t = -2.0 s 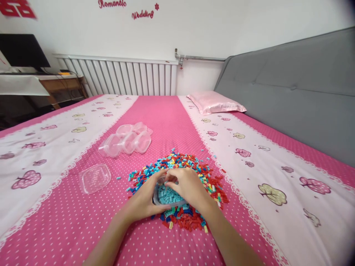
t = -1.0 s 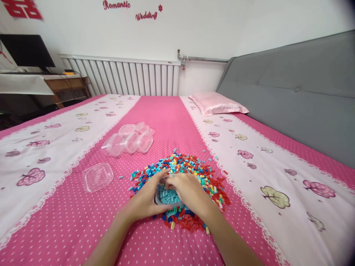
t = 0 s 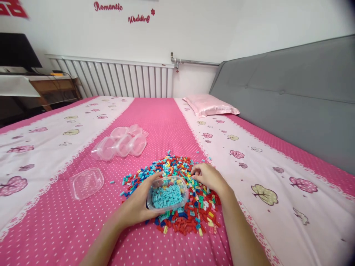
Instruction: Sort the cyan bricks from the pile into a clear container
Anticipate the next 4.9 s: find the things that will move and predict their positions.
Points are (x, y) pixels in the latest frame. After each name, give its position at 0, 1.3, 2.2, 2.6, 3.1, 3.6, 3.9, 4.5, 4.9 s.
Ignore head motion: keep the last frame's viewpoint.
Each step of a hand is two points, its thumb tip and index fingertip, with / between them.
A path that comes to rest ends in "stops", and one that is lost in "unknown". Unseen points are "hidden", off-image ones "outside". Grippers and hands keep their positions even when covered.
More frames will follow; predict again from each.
right hand: (194, 178)/(192, 177) (185, 170)/(183, 170) (166, 185)/(164, 189) (167, 185)/(165, 189) (168, 190)/(165, 195) (172, 189)/(166, 191) (171, 191)/(167, 193) (178, 178)/(167, 180) (200, 168)/(195, 169)

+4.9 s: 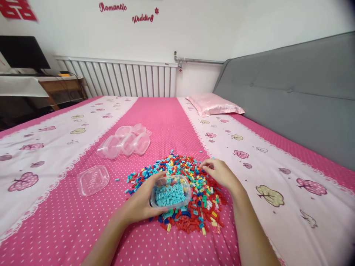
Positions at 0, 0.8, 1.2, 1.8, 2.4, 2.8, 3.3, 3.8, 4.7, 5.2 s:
right hand: (203, 167)/(199, 168) (207, 185)/(201, 182) (205, 180)/(200, 178) (171, 187)/(167, 188) (166, 188)/(163, 193) (202, 158)/(196, 157) (203, 178)/(199, 178) (201, 183)/(196, 182) (200, 186)/(196, 185) (205, 186)/(197, 182)

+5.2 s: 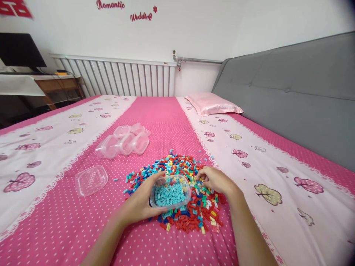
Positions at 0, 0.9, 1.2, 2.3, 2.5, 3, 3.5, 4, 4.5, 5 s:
clear plastic container with cyan bricks: (170, 192) (170, 192) (170, 192) (167, 194) (167, 194) (168, 194) (157, 174) (157, 175) (157, 175) (163, 182)
left hand: (165, 208)/(164, 174) (166, 208)/(164, 173) (165, 209)/(164, 174) (169, 208)/(166, 174) (170, 209)/(166, 173) (168, 208)/(165, 173) (157, 186)/(147, 162) (157, 185)/(148, 162) (158, 185)/(148, 163) (164, 194)/(156, 168)
right hand: (204, 185)/(196, 181) (201, 185)/(197, 186) (197, 179)/(198, 179) (170, 186)/(168, 191) (171, 183)/(168, 189) (173, 180)/(168, 184) (190, 169)/(186, 171) (180, 192)/(177, 191) (181, 190)/(179, 189) (187, 168)/(183, 166)

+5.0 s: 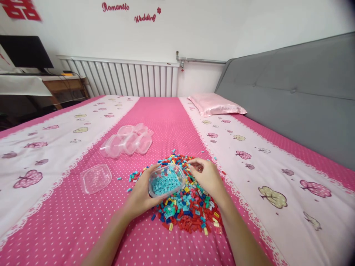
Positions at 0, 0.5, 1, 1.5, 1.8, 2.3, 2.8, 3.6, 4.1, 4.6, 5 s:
clear plastic container with cyan bricks: (166, 182) (170, 191) (170, 191) (173, 190) (165, 178) (163, 175) (164, 175) (173, 188) (170, 191) stops
left hand: (166, 194)/(159, 167) (174, 205)/(170, 173) (173, 205)/(169, 173) (171, 204)/(167, 173) (165, 189)/(157, 166) (164, 185)/(155, 164) (164, 185)/(155, 165) (173, 202)/(168, 172) stops
right hand: (190, 168)/(186, 166) (178, 180)/(173, 177) (179, 181)/(174, 185) (189, 165)/(183, 164) (198, 161)/(194, 160) (176, 198)/(168, 199) (178, 200)/(172, 203) (176, 176)/(174, 176) (172, 182)/(171, 182) (176, 179)/(171, 182) (175, 178)/(168, 180)

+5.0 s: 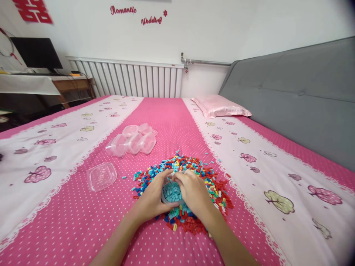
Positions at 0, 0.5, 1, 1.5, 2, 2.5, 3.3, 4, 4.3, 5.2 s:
clear plastic container with cyan bricks: (174, 190) (166, 173) (165, 174) (166, 174) (173, 182) (174, 190) (175, 188) (166, 173) (166, 173) (173, 182)
left hand: (178, 203)/(173, 171) (167, 183)/(157, 163) (166, 182)/(156, 163) (168, 184)/(157, 163) (175, 195)/(168, 169) (179, 202)/(173, 172) (178, 202)/(173, 171) (167, 183)/(158, 165) (167, 183)/(157, 164) (174, 194)/(167, 168)
right hand: (179, 178)/(172, 180) (192, 164)/(187, 167) (174, 223)/(170, 217) (175, 205)/(170, 207) (180, 173)/(177, 175) (177, 181)/(174, 181) (178, 178)/(175, 180) (189, 184)/(185, 185) (185, 213)/(182, 204) (186, 172)/(185, 173)

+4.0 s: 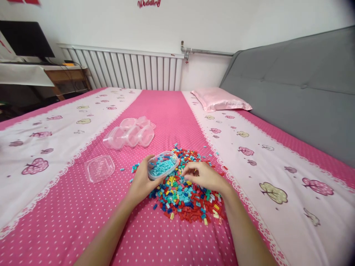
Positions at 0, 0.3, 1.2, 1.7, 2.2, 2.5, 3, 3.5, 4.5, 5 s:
clear plastic container with cyan bricks: (163, 166) (164, 166) (171, 175) (173, 181) (174, 180) (169, 172) (166, 168) (166, 168) (173, 181) (174, 180)
left hand: (165, 175)/(156, 157) (164, 176)/(155, 157) (171, 186)/(164, 161) (175, 194)/(171, 165) (174, 193)/(170, 164) (170, 183)/(162, 159) (166, 178)/(157, 157) (166, 178)/(158, 157) (177, 194)/(172, 166) (176, 194)/(172, 165)
right hand: (186, 176)/(182, 177) (182, 203)/(179, 195) (184, 164)/(182, 166) (181, 172)/(179, 172) (181, 167)/(177, 168) (196, 156)/(191, 156) (184, 194)/(181, 192) (187, 192)/(179, 191) (182, 168)/(179, 172) (182, 169)/(179, 172)

